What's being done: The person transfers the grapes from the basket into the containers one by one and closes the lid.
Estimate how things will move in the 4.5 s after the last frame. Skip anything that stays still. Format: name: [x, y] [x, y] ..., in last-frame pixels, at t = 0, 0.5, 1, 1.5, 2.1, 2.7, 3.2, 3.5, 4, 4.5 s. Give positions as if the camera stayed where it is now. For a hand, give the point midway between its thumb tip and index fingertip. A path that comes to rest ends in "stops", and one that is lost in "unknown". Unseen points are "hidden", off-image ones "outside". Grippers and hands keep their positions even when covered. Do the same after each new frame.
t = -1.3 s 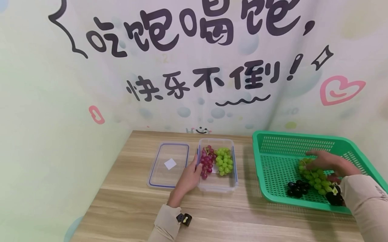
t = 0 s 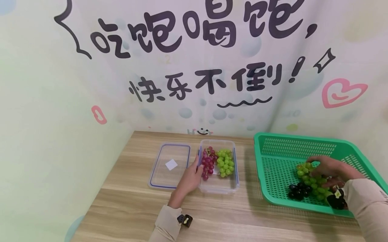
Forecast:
large green grape bunch: [313, 180] [312, 176] [310, 173] [306, 162] [296, 151] [282, 146] [267, 146] [258, 147] [245, 151] [231, 160]

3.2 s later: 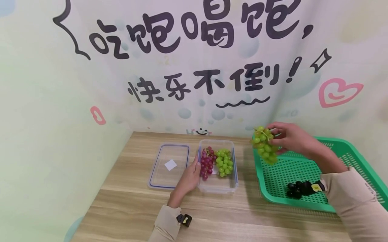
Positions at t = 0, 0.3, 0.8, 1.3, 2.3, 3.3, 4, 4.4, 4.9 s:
large green grape bunch: [265, 145] [256, 146] [243, 150] [229, 159] [219, 168] [217, 178] stops
right hand: [264, 138] [254, 138] [242, 143] [228, 150] [215, 161] [211, 172] [210, 173] [216, 167] [227, 160]

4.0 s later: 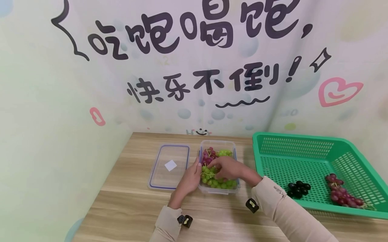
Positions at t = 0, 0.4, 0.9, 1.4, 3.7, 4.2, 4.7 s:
right hand: [211, 173] [216, 167] [227, 160] [241, 148] unknown

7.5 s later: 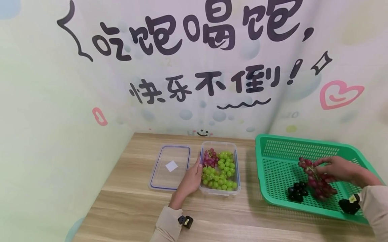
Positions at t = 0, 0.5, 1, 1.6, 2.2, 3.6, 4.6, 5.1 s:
large red grape bunch: [316, 179] [310, 168] [303, 159] [292, 150] [278, 145] [241, 149] [221, 156] [217, 158]
right hand: [313, 167] [307, 160] [302, 151] [292, 141] [276, 136] [241, 139] [222, 145] [218, 148]

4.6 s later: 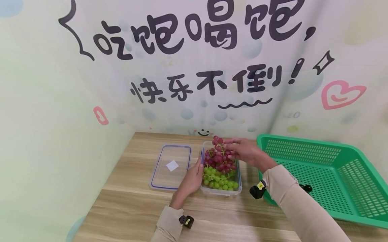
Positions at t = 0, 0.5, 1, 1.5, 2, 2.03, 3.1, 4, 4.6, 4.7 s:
large red grape bunch: [222, 155] [218, 158] [215, 159] stops
small black grape bunch: [306, 189] [306, 189] [306, 189] [306, 189] [306, 189] [306, 189] [306, 189] [306, 189] [300, 192] [297, 191]
right hand: [223, 145] [219, 147] [217, 150] [223, 146] [243, 140] [244, 139] [281, 149] [294, 173] [295, 180] [295, 181]

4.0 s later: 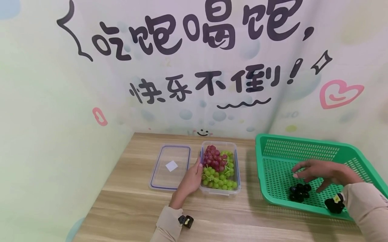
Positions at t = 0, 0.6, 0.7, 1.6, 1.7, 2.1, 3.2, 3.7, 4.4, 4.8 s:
small black grape bunch: [299, 192] [297, 192] [295, 190] [284, 173] [282, 169] [275, 159] [257, 144] [242, 142] [228, 144] [224, 147]
right hand: [292, 172] [294, 180] [294, 180] [288, 168] [287, 164] [283, 154] [264, 140] [250, 138] [234, 141] [230, 146]

